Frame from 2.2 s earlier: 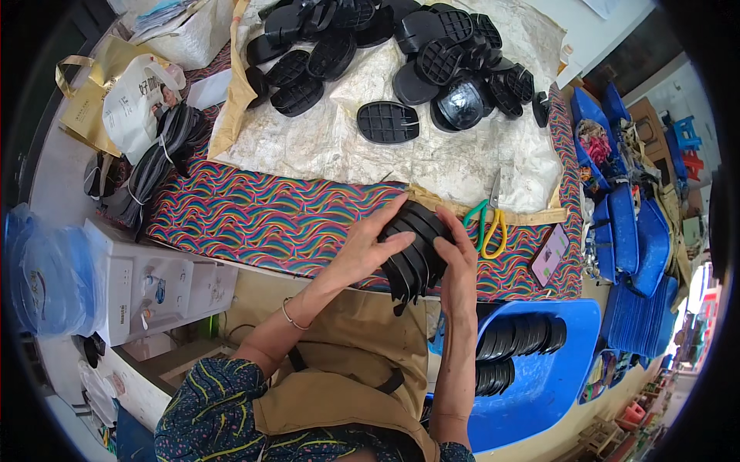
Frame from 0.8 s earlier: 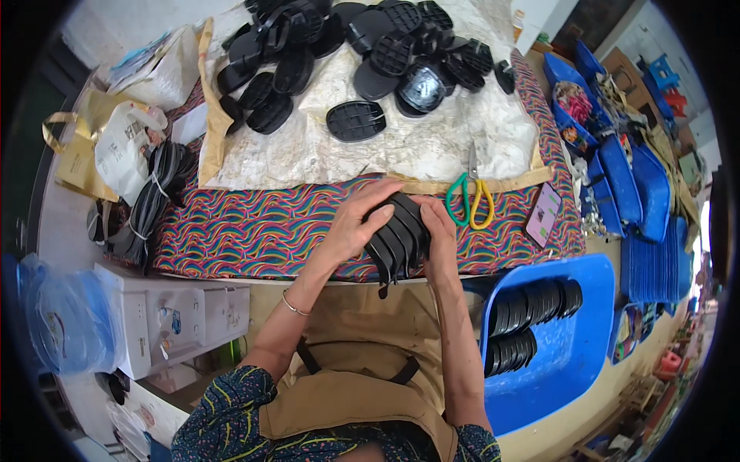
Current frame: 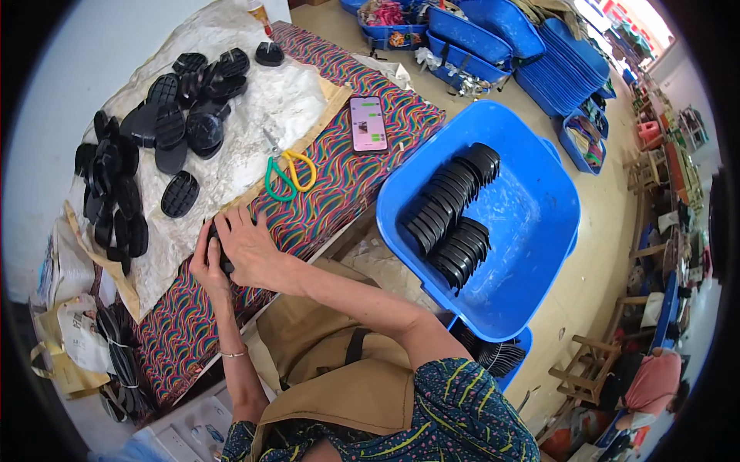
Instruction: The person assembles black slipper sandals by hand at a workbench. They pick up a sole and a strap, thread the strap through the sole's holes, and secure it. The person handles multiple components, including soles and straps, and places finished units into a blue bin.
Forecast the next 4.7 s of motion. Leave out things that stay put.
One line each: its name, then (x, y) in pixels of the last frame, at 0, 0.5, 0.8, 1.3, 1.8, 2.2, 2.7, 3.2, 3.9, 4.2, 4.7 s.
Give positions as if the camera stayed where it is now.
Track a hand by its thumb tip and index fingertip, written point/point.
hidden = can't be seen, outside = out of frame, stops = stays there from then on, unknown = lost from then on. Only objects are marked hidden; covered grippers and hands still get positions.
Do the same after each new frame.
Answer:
stack of black heel soles: (222, 252) (438, 205) (509, 205) (480, 213) (484, 218) (480, 215) (476, 214) (481, 212) hidden hidden hidden
left hand: (214, 240)/(210, 223) (339, 254)/(326, 222) (331, 264)/(329, 246) (349, 253)/(348, 238) (388, 241)/(386, 236) (388, 239)/(387, 232) (387, 239)/(386, 229) (387, 251)/(383, 240) (210, 291)/(208, 280) (185, 304)/(182, 297) (140, 354)/(111, 346)
right hand: (240, 269)/(226, 218) (438, 227)/(462, 183) (503, 217)/(527, 193) (479, 228)/(494, 198) (492, 212)/(497, 203) (491, 212)/(493, 203) (478, 211)/(495, 199) (478, 211)/(499, 200) (400, 188)/(402, 178) (225, 276)/(207, 253) (221, 299)/(206, 283)

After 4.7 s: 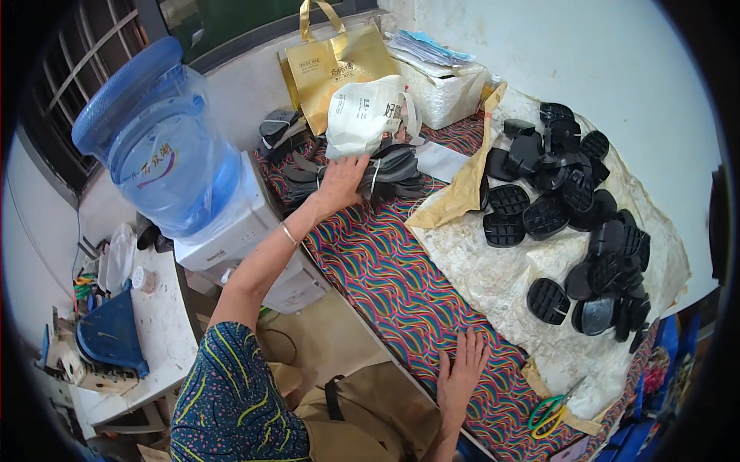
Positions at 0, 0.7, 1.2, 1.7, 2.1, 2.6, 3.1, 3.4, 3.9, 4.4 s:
tied bundle of gray strips: (353, 176) (371, 246) (401, 318) (408, 329) (416, 310) (420, 314) (423, 326) (420, 331) (432, 322) (436, 337)
black heel piece with dark strap: hidden hidden (434, 347) (442, 359) (481, 336) (484, 325) stops
light gray strip with handwritten marks: hidden (389, 247) (381, 328) (392, 337) (431, 321) hidden hidden hidden hidden (451, 342)
left hand: (356, 199)/(363, 157) (371, 233)/(383, 228) (376, 278)/(412, 285) (395, 292)/(441, 301) (407, 290)/(425, 284) (420, 304)/(425, 267) (412, 306)/(427, 296) (416, 324)/(434, 311) (442, 334)/(434, 297) (438, 335)/(430, 305)
right hand: (443, 353)/(461, 335) (446, 351)/(459, 336) (448, 372)/(467, 350) (444, 364)/(469, 338) (476, 343)/(494, 318) (412, 339)/(447, 303) (417, 352)/(445, 315) (420, 358)/(439, 321) (416, 364)/(453, 349) (428, 357)/(462, 347)

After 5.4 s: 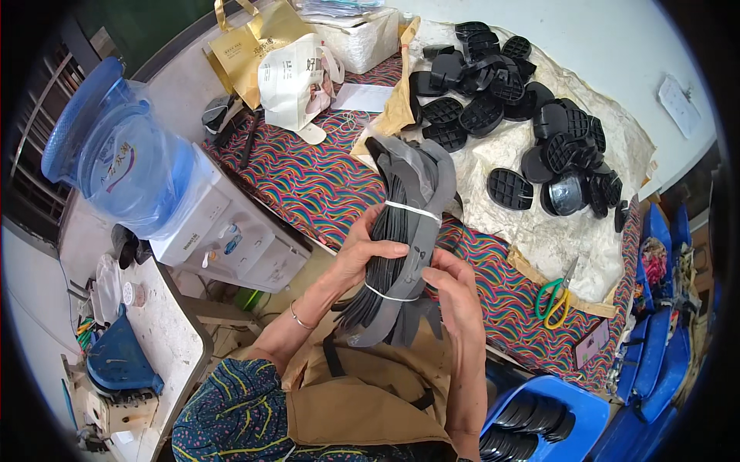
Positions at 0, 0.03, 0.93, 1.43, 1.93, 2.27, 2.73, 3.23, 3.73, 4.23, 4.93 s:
tied bundle of gray strips: (400, 245) (400, 245) (395, 241) (394, 242) (379, 238) (358, 237) (368, 240) (364, 236) (345, 220) (304, 203) (354, 224)
light gray strip with handwritten marks: (419, 258) (418, 258) (424, 245) (428, 250) (419, 239) (393, 236) (415, 232) (419, 232) (379, 247) (457, 236) (431, 184)
left hand: (405, 250)/(397, 210) (406, 250)/(397, 208) (406, 242)/(380, 197) (397, 245)/(371, 196) (380, 239)/(370, 200) (358, 238)/(348, 202) (368, 241)/(352, 201) (361, 243)/(352, 201) (339, 211)/(343, 191) (292, 190)/(299, 180) (361, 228)/(336, 190)
right hand: (423, 275)/(417, 256) (424, 275)/(417, 256) (408, 279)/(432, 254) (427, 278)/(431, 256) (417, 264)/(423, 236) (401, 249)/(391, 235) (425, 247)/(414, 227) (446, 254)/(429, 246) (387, 289)/(380, 296) (462, 288)/(451, 297) (370, 251)/(382, 237)

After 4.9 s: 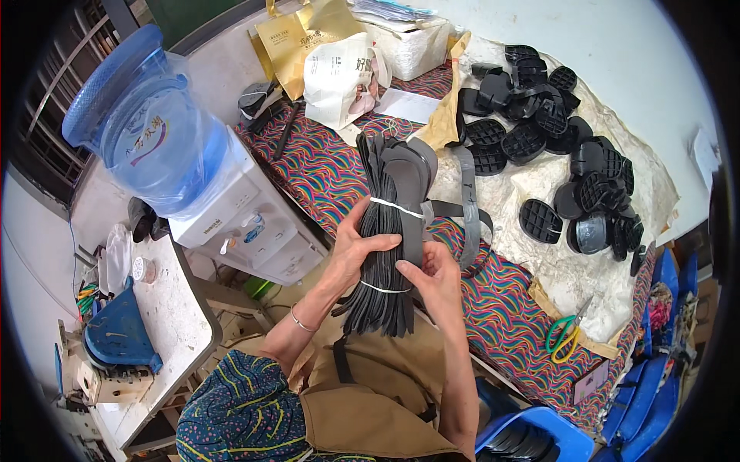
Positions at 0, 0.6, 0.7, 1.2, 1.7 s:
tied bundle of gray strips: (390, 237) (401, 249) (397, 248) (394, 231) (411, 223)
dark gray curved strip: (409, 219) (415, 232) (409, 231) (397, 254) (484, 320)
left hand: (397, 242)/(374, 198) (402, 258)/(384, 215) (398, 258)/(379, 215) (397, 233)/(386, 193) (409, 211)/(404, 187)
right hand: (401, 265)/(415, 253) (405, 259)/(414, 258) (401, 262)/(416, 267) (386, 291)/(407, 292) (474, 307)/(477, 295)

